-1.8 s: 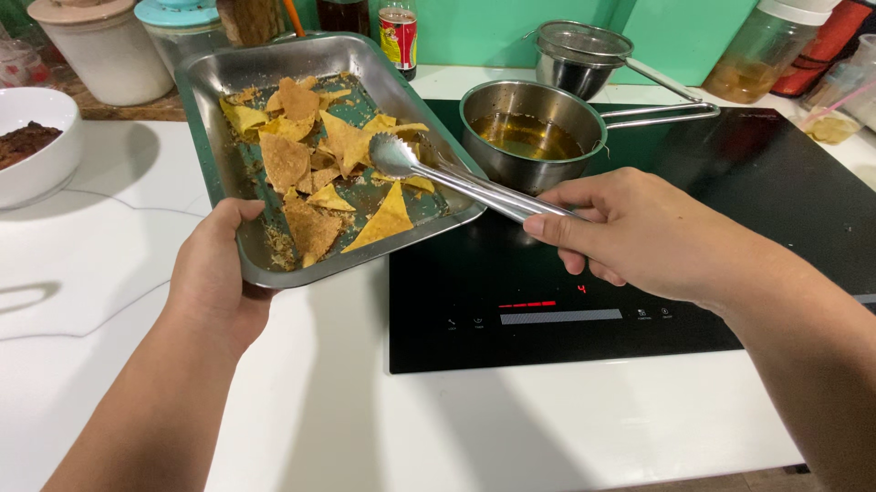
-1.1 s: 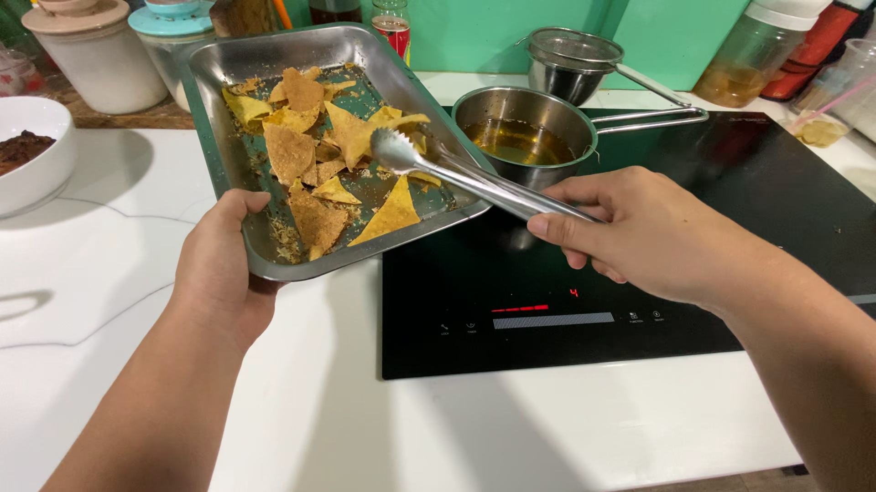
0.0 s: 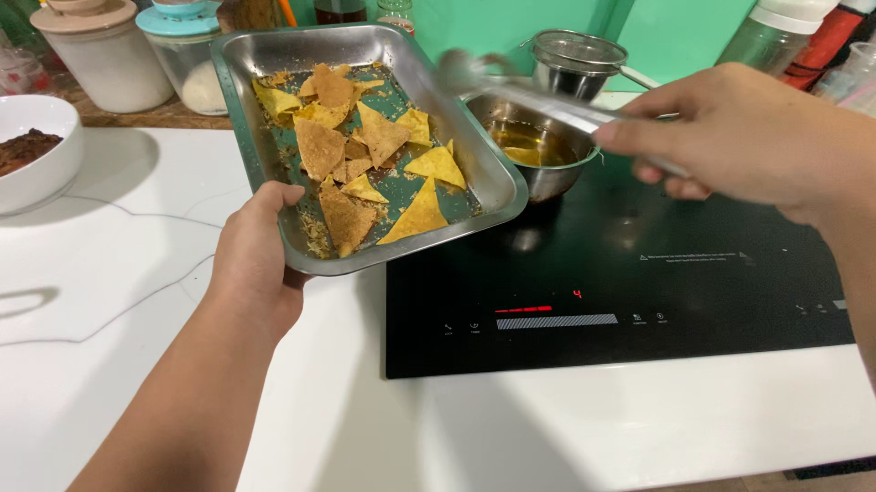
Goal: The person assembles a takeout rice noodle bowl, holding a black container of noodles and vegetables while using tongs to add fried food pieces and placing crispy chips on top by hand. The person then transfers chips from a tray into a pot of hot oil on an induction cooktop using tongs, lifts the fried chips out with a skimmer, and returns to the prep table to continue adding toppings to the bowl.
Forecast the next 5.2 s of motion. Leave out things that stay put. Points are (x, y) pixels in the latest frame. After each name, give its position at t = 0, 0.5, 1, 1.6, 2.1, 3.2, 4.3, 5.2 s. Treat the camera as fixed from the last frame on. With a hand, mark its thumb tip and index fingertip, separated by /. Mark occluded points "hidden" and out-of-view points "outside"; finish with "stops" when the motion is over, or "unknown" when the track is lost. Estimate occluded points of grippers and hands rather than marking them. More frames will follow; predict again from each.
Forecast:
rectangular steel tray: (367, 148) (358, 148) (356, 146) (350, 145) (344, 143) (372, 136) (381, 150) (409, 149)
metal tongs: (561, 109) (518, 176) (614, 108) (622, 109) (566, 171) (529, 154) (587, 121) (473, 113)
yellow triangular chip: (437, 165) (402, 166) (472, 56) (524, 146) (524, 146) hidden hidden hidden
bunch of yellow and brown chips: (350, 139) (350, 139) (350, 139) (350, 139) (350, 139) (350, 139) (447, 57) hidden
left hand: (290, 190)/(309, 191) (288, 193)/(306, 192) (287, 190)/(307, 190) (282, 190)/(303, 192) (283, 190)/(302, 189) (314, 175)/(333, 183) (309, 188)/(330, 193) (330, 191)/(350, 202)
right hand: (612, 142)/(630, 137) (566, 210)/(583, 203) (650, 133)/(651, 139) (653, 123)/(669, 121) (594, 182)/(624, 200) (532, 142)/(539, 188) (607, 128)/(598, 152) (486, 102)/(486, 151)

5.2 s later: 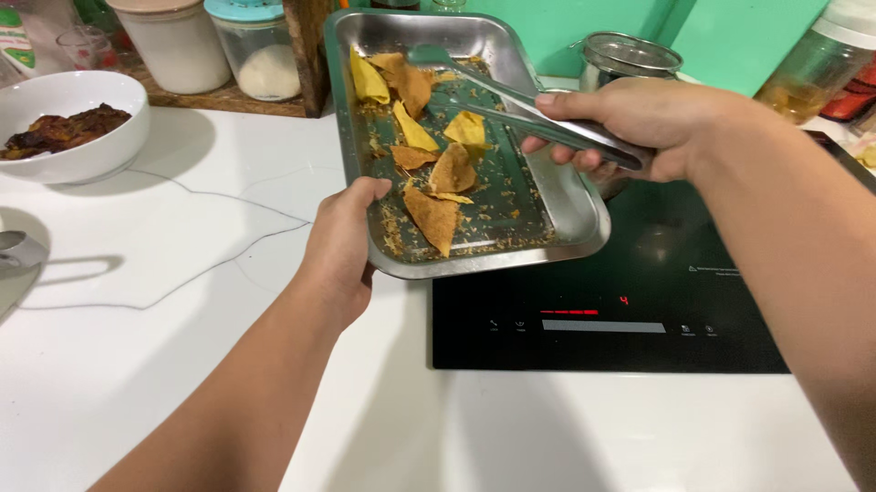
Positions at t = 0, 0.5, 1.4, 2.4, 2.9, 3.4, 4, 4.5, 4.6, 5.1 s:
rectangular steel tray: (458, 145) (454, 144) (456, 135) (433, 125) (432, 126) (426, 129) (433, 125) (427, 135) (427, 135) (458, 139)
metal tongs: (527, 112) (518, 122) (577, 125) (684, 141) (562, 205) (691, 123) (605, 164) (641, 132) (689, 107) (488, 129)
brown chip: (453, 169) (453, 169) (453, 169) (453, 169) (448, 158) (495, 161) (496, 146) (518, 94) (578, 69) hidden
left hand: (378, 182)/(393, 195) (375, 183)/(390, 194) (375, 168)/(392, 180) (368, 147)/(389, 158) (365, 152)/(386, 164) (359, 155)/(377, 168) (369, 150)/(389, 160) (361, 159)/(381, 169) (362, 160)/(381, 170) (393, 164)/(414, 177)
right hand: (542, 102)/(536, 152) (534, 121)/(523, 151) (597, 136)/(610, 163) (700, 142)/(699, 184) (576, 186)/(584, 238) (715, 127)/(708, 167) (649, 189)/(680, 165) (687, 152)/(684, 171) (718, 137)/(721, 157) (522, 158)/(552, 155)

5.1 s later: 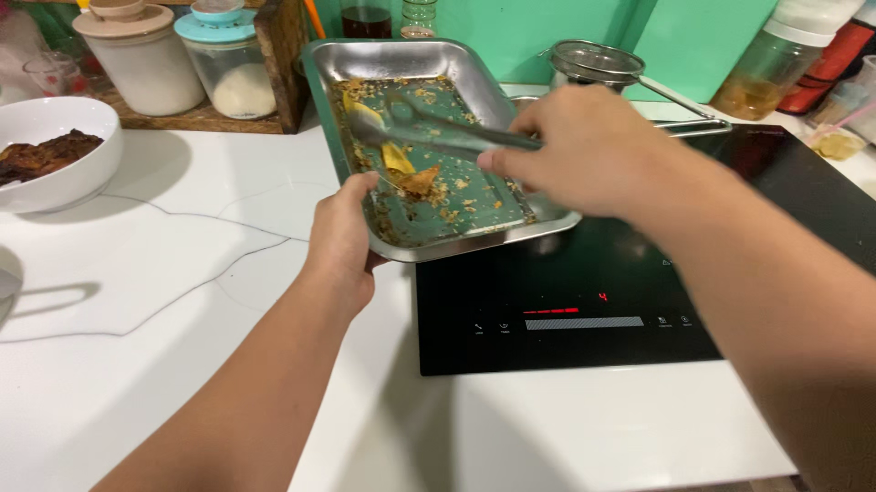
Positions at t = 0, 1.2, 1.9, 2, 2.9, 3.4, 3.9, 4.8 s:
rectangular steel tray: (431, 148) (439, 144) (460, 150) (454, 149) (395, 164) (351, 189) (343, 194) hidden
metal tongs: (458, 137) (629, 114) (470, 111) (466, 104) (665, 116) (642, 113) (701, 125) outside
folded yellow chip: (359, 112) (359, 112) (372, 88) (368, 76) (600, 131) hidden hidden hidden
left hand: (369, 174)/(390, 186) (370, 169)/(389, 182) (385, 176)/(408, 188) (379, 176)/(402, 188) (330, 199)/(348, 205) (284, 220)/(303, 225) (232, 229)/(238, 238) outside/(779, 13)
right hand: (492, 162)/(522, 159) (654, 131)/(679, 150) (490, 133)/(507, 139) (496, 126)/(507, 134) (678, 114)/(714, 117) (666, 120)/(696, 128) (714, 129)/(742, 128) outside

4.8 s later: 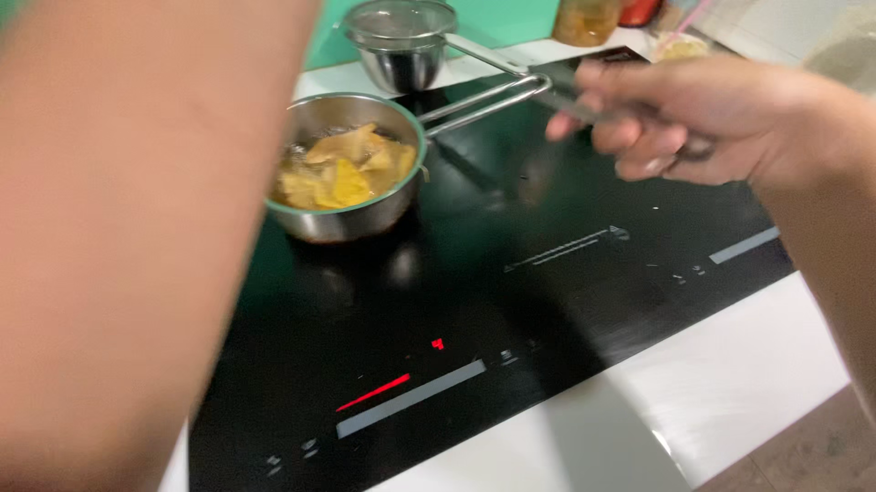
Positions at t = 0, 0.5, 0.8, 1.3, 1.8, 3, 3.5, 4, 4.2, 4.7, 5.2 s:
metal tongs: (602, 116) hidden hidden hidden (364, 166) (327, 185) (401, 116) (388, 145) (390, 138) (375, 141) (354, 145)
mesh strainer with white handle: (401, 25) (367, 18) (344, 14) (303, 7) (183, 28) (231, 10) (214, 4) (225, 9) (232, 8) (237, 19) (233, 18)
left hand: outside/(385, 2) (508, 43)/(504, 61) (511, 46)/(505, 63) outside/(376, 9) (50, 137)/(99, 141) (29, 162)/(94, 155) (21, 145)/(86, 138) (35, 147)/(101, 139) (46, 147)/(109, 141) (66, 158)/(121, 149) (58, 157)/(113, 150)

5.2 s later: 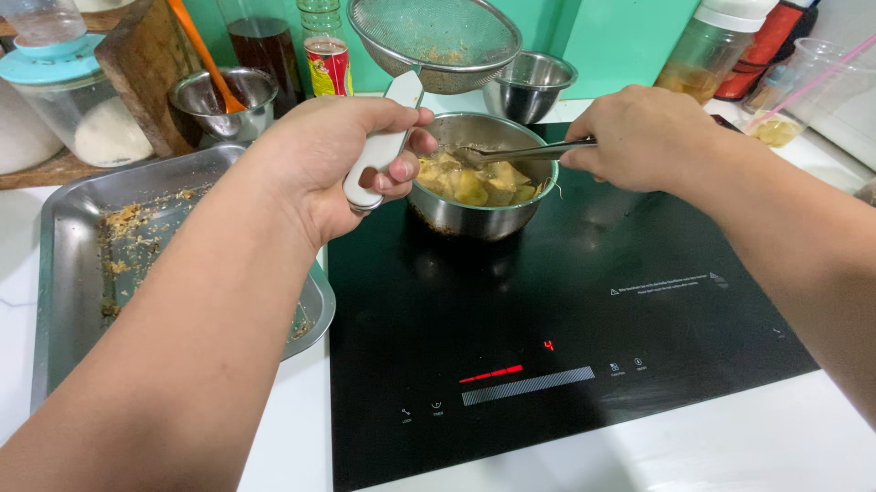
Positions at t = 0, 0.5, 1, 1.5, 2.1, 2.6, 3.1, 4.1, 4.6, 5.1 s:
metal tongs: (541, 152) (565, 136) (516, 149) (529, 168) (562, 193) (573, 154) (584, 119) (570, 140) (593, 120) (580, 159)
mesh strainer with white handle: (434, 41) (434, 41) (419, 43) (390, 38) (396, 35) (399, 47) (403, 45) (418, 41) (403, 46) (387, 48)
left hand: (409, 116)/(422, 119) (412, 114)/(424, 117) (397, 121)/(409, 120) (369, 122)/(384, 120) (375, 116)/(387, 115) (380, 121)/(391, 124) (382, 117)/(393, 120) (397, 122)/(410, 121) (384, 127)/(395, 126) (365, 121)/(378, 121)
right hand: (569, 163)/(573, 148) (638, 132)/(619, 110) (593, 151)/(580, 125) (590, 180)/(588, 147) (588, 200)/(591, 215) (609, 175)/(619, 153) (612, 153)/(628, 138) (597, 140)/(631, 141) (570, 124)/(614, 141) (589, 136)/(611, 181)

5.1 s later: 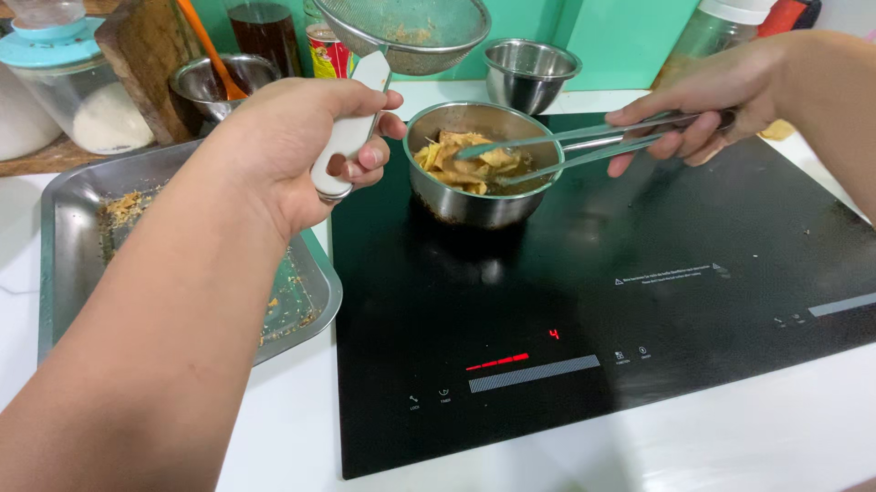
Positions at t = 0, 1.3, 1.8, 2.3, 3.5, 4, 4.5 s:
metal tongs: (589, 145) (549, 179) (617, 168) (603, 82) (616, 26) outside (554, 127)
mesh strainer with white handle: (401, 27) (403, 41) (386, 70) (502, 84) (462, 95) (441, 46) outside
bunch of fried chips: (458, 160) (463, 167) (526, 155) (528, 107) (473, 112) (446, 50) outside
left hand: (379, 101)/(390, 103) (392, 141)/(398, 141) (388, 167)/(390, 177) (472, 185)/(468, 192) (427, 191)/(442, 190) (410, 153)/(424, 155) (409, 109)/(421, 111)
right hand: (599, 122)/(619, 167) (569, 172)/(572, 211) (655, 164)/(652, 206) (650, 68)/(693, 103) (684, 7)/(727, 40) outside/(775, 35) (604, 125)/(636, 101)

